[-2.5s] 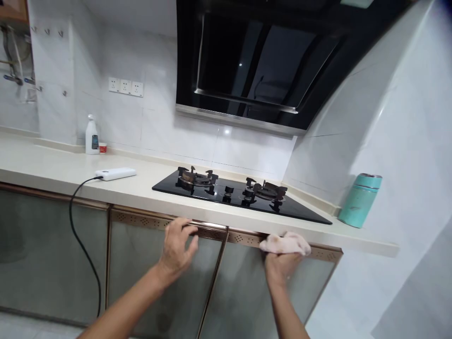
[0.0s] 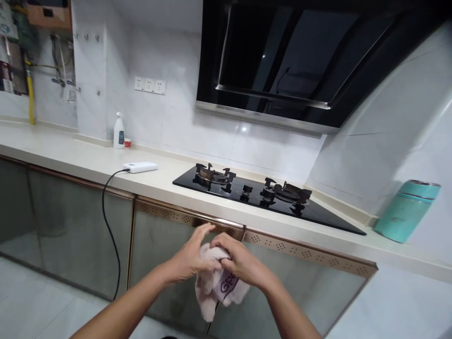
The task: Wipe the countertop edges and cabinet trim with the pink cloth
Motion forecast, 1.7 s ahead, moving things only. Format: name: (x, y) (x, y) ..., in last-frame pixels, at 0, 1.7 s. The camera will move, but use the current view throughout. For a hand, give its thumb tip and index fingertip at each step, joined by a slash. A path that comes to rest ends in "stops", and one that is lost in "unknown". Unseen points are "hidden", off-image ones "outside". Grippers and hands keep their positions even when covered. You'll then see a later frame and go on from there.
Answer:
right hand: (228, 263)/(213, 251) (269, 209)/(270, 211)

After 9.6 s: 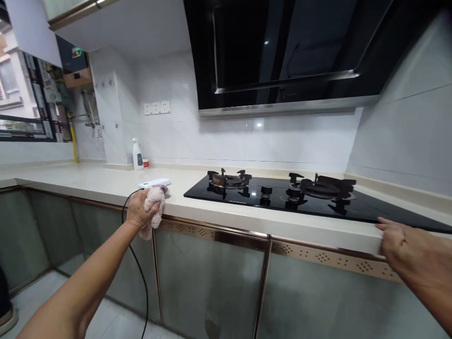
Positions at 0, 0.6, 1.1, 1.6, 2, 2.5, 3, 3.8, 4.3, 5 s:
pink cloth: (154, 205) (296, 226) (301, 244) (273, 230) (261, 228) (447, 226) (418, 231) (373, 238) outside (247, 245)
left hand: (157, 202)/(152, 191) (316, 240)/(298, 214) (337, 248)/(332, 209) (239, 198)/(232, 194) (234, 197)/(232, 193) (237, 199)/(231, 194) stops

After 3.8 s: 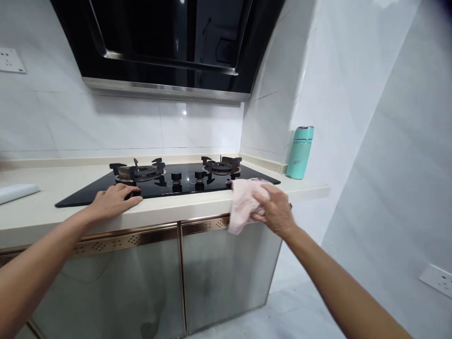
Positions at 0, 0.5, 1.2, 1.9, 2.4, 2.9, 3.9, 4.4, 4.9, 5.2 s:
pink cloth: (245, 202) (305, 194) (160, 244) (285, 224) (274, 224) (262, 224) hidden (152, 259) outside (149, 266)
right hand: (253, 210)/(253, 194) (310, 200)/(310, 184) (163, 257)/(160, 251) (284, 220)/(293, 209) unknown

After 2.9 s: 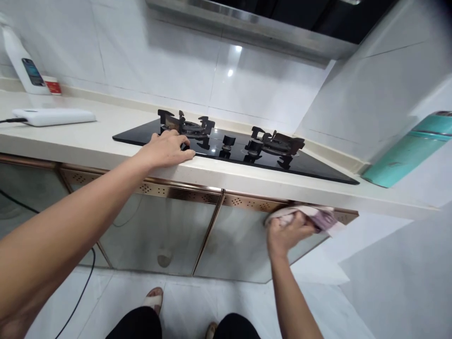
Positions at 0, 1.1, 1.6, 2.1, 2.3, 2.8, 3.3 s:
pink cloth: (309, 218) hidden (184, 212) (194, 284) (183, 217) (172, 272) hidden

